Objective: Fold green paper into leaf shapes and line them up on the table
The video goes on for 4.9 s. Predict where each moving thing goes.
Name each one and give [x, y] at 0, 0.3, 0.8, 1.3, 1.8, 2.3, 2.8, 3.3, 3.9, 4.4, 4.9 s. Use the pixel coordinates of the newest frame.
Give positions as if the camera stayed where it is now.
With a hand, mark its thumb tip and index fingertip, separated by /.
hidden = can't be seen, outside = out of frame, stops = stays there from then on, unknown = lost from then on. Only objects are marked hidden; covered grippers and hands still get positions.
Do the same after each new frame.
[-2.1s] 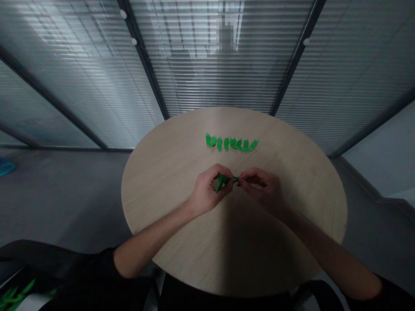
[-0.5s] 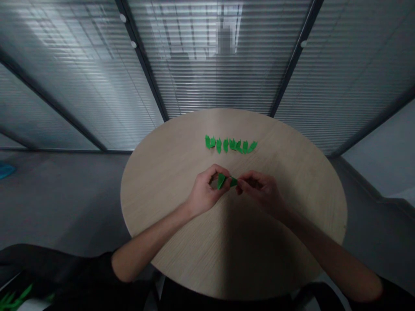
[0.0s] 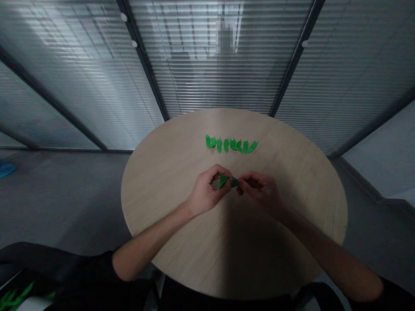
green folded paper: [224, 181] [225, 182] [224, 183] [227, 181] [232, 178] [234, 178] [235, 179] [233, 180] [238, 185] stops
right hand: [237, 181]/[238, 187] [235, 184]/[236, 187] [233, 185]/[234, 189] [234, 185]/[233, 185] [237, 182]/[238, 186] [236, 183]/[237, 188] [236, 185]/[237, 189] [240, 179]/[240, 171] [238, 181]/[241, 180] [237, 182]/[241, 182] [237, 182]/[238, 186]

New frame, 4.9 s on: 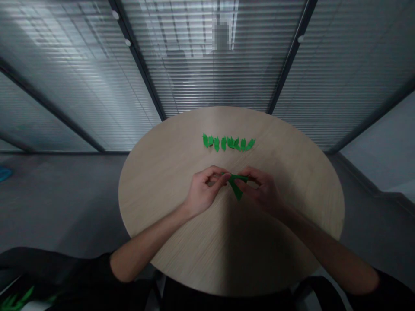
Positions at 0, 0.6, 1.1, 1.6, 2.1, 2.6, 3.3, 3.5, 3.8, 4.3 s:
green folded paper: [235, 184] [236, 186] [235, 183] [235, 183] [237, 183] [230, 176] [229, 178] [229, 179] [233, 179] [238, 178]
left hand: [231, 175]/[229, 178] [232, 176]/[227, 179] [230, 174]/[225, 178] [231, 175]/[225, 178] [229, 172]/[227, 179] [222, 161]/[222, 168] [226, 166]/[226, 171] [228, 168]/[227, 174] [226, 167]/[224, 172] [234, 185]/[238, 176]
right hand: [234, 180]/[236, 184] [238, 177]/[239, 186] [234, 181]/[238, 187] [236, 178]/[237, 186] [239, 175]/[239, 183] [244, 171]/[236, 174] [237, 181]/[235, 173] [237, 181]/[234, 166] [236, 178]/[236, 168] [241, 170]/[236, 168]

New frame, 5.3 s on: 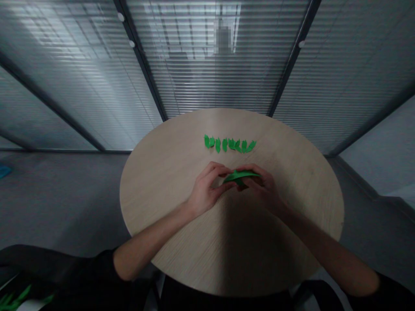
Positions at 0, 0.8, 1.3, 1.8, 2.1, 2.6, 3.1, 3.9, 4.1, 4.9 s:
green folded paper: [239, 176] [237, 178] [239, 177] [241, 176] [242, 177] [244, 178] [248, 176] stops
left hand: [235, 184]/[232, 175] [228, 181]/[232, 177] [228, 181]/[232, 178] [233, 179]/[230, 178] [234, 181]/[231, 176] [234, 179]/[229, 178] [232, 179]/[228, 177] [232, 175]/[226, 174] [232, 175]/[228, 175] [233, 182]/[229, 181]

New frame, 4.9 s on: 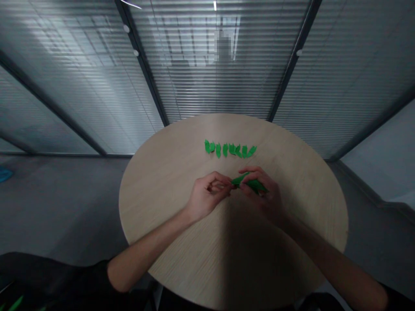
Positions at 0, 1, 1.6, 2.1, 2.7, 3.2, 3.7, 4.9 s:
left hand: [234, 189]/[230, 188] [237, 186]/[232, 185] [238, 187]/[238, 185] [239, 189]/[237, 183] [239, 187]/[237, 184] [238, 186]/[240, 182] [240, 188]/[240, 186] [240, 190]/[238, 186]

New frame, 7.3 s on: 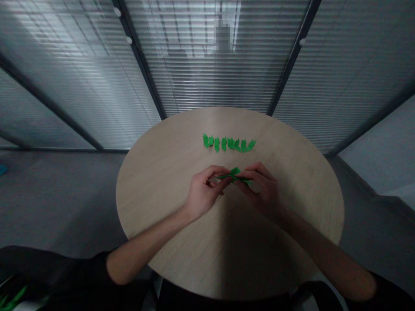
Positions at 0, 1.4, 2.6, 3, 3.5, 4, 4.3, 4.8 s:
green folded paper: [235, 175] [239, 177] [240, 176] [240, 177] [235, 176] [229, 179] [227, 184] [225, 186]
left hand: [232, 179]/[230, 174] [236, 184]/[232, 177] [236, 184]/[229, 178] [234, 181]/[230, 175] [231, 178]/[227, 174] [231, 184]/[233, 172] [233, 192]/[233, 179] [234, 190]/[232, 183]
right hand: [237, 181]/[236, 179] [237, 180]/[241, 182] [236, 180]/[243, 170] [235, 182]/[242, 171] [238, 178]/[243, 172] [241, 179]/[241, 179] [239, 183]/[238, 182] [238, 183]/[240, 185]

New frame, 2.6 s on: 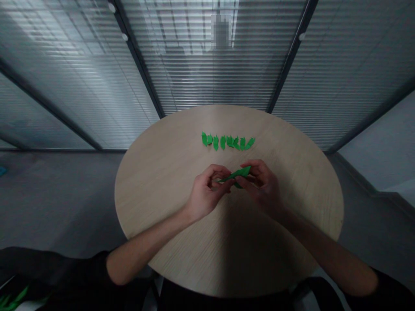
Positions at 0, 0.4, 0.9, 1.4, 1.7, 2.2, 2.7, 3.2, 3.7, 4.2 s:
green folded paper: [239, 174] [239, 175] [234, 174] [228, 177] [226, 182] [224, 184] [224, 184] [220, 183] [217, 182] [216, 181]
left hand: [236, 182]/[229, 176] [233, 179]/[229, 173] [230, 176]/[226, 172] [230, 182]/[232, 170] [232, 190]/[232, 177] [233, 188]/[231, 181] [233, 189]/[232, 182] [236, 184]/[226, 182] [231, 183]/[225, 180] [229, 181]/[224, 178]
right hand: [235, 178]/[242, 168] [234, 180]/[241, 169] [237, 176]/[242, 170] [240, 177]/[240, 177] [238, 181]/[237, 180] stops

